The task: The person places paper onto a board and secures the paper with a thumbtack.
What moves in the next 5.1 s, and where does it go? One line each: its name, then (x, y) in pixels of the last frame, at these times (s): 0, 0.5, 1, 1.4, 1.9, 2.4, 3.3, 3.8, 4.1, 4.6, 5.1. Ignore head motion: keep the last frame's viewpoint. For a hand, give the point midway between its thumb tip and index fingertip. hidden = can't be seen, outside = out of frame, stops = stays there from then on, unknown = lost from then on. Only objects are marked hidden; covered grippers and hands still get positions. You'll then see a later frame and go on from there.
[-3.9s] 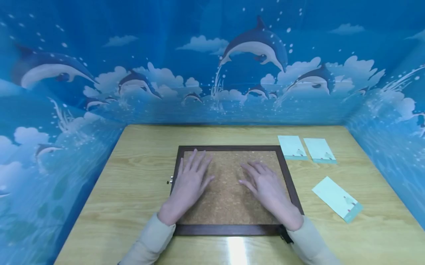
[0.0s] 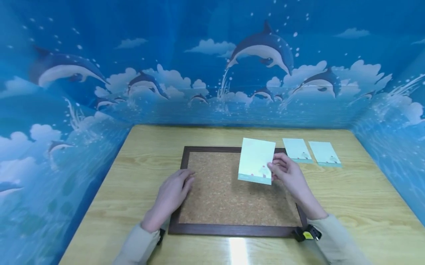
pale green note paper: (256, 161) (222, 170) (210, 170) (207, 180) (205, 184) (204, 184) stops
small metal thumbtack: hidden hidden hidden hidden hidden hidden hidden (173, 181) (172, 179) (181, 160) (198, 163)
left hand: (194, 175) (209, 166) (199, 172) (196, 176) (195, 181) (192, 178) (178, 173) (173, 181) (170, 179) (182, 160) (198, 162)
right hand: (269, 161) (234, 170) (229, 168) (216, 174) (204, 192) (202, 192) (200, 191) unknown

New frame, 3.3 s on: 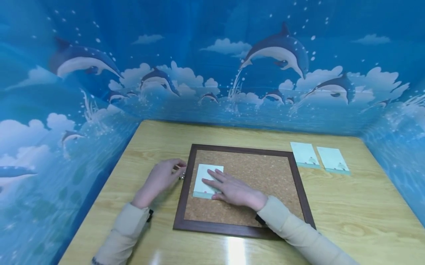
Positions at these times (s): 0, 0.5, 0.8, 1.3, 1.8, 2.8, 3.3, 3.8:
small metal thumbtack: hidden (180, 178) (180, 176) (190, 158) (206, 162) (210, 167) stops
left hand: (186, 170) (180, 177) (178, 176) (190, 157) (207, 161) (211, 164) stops

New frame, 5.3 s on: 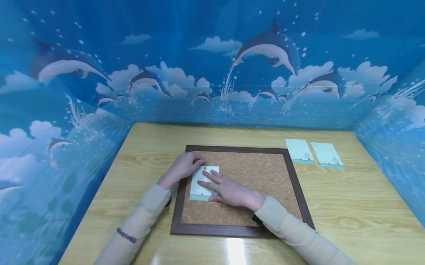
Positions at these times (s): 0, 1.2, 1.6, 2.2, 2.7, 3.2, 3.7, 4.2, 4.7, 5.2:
pale green note paper: (327, 155) (327, 155) (327, 155) (327, 155) (327, 155) (326, 154) (329, 159) (337, 163) (330, 149) (270, 152)
left hand: (204, 162) (205, 170) (202, 174) (205, 188) (205, 188) (204, 187) (205, 187) (204, 188) (204, 188) (219, 172)
right hand: (203, 191) (203, 190) (204, 193) (237, 172) (317, 142) (331, 160) (334, 159) (345, 164) (338, 148) (281, 148)

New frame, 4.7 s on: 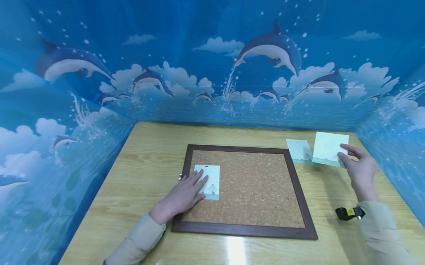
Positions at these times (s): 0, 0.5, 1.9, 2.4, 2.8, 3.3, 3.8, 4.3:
pale green note paper: (331, 149) (271, 151) (236, 182) stops
left hand: (205, 186) (220, 171) (225, 172) (228, 183) (227, 190) unknown
right hand: (339, 148) (281, 148) (235, 190) stops

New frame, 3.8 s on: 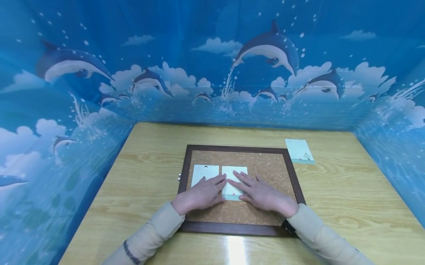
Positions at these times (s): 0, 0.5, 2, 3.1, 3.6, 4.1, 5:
small metal thumbtack: (179, 179) hidden (192, 161) (228, 168) (230, 170) stops
left hand: (225, 190) (188, 163) (192, 161) (228, 168) (229, 169) (231, 166) (233, 167)

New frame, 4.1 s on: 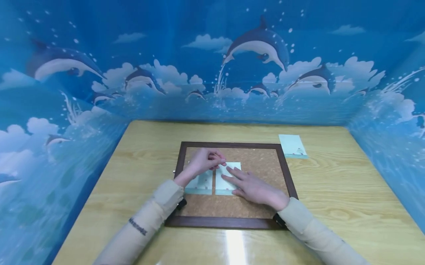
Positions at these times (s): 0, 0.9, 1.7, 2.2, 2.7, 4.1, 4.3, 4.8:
small metal thumbtack: (224, 163) (225, 164) (224, 164) (222, 166) (208, 173) (222, 172) (222, 171) (230, 159)
left hand: (223, 162) (225, 163) (224, 161) (221, 165) (207, 172) (222, 171) stops

